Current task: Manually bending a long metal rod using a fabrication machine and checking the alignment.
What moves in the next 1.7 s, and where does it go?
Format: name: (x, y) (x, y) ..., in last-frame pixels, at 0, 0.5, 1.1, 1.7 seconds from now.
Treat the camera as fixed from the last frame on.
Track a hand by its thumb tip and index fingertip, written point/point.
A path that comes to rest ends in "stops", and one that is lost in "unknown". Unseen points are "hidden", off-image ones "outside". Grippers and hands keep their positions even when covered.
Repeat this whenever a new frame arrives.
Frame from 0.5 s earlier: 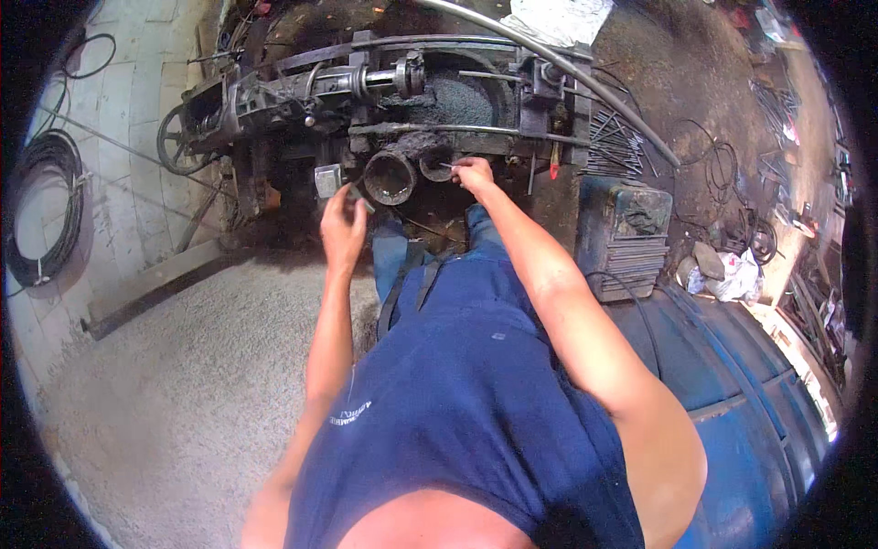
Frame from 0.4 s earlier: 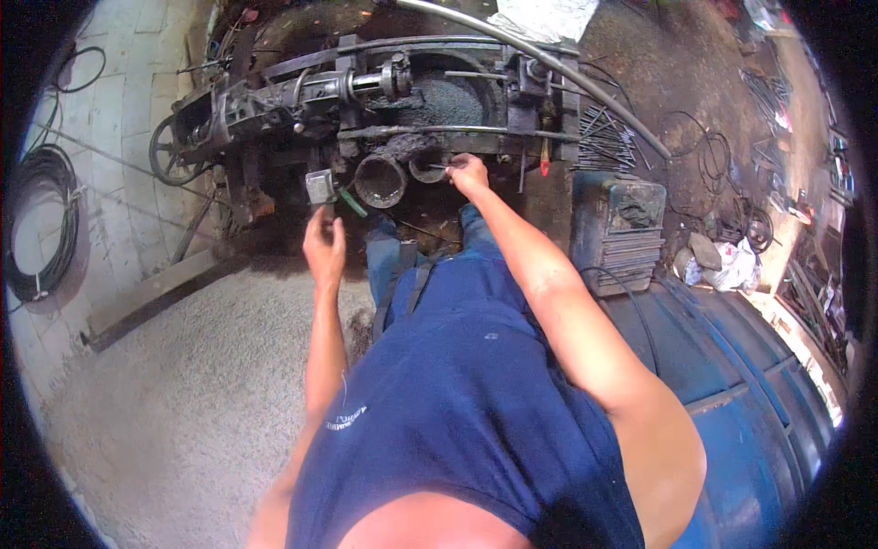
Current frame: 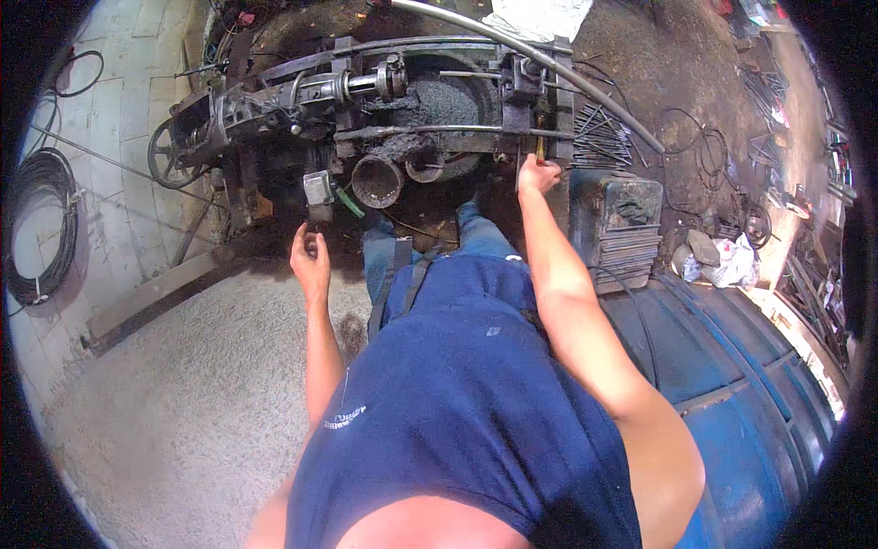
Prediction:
small brush with red-tipped handle: (540, 148) (547, 153) (445, 75) (445, 88)
left hand: (319, 235)/(306, 223) (306, 234)/(291, 223) (304, 224)/(289, 211) (304, 232)/(288, 221)
right hand: (529, 154)/(546, 161) (543, 155)/(540, 166) (442, 108)/(452, 82) (445, 112)/(453, 98)

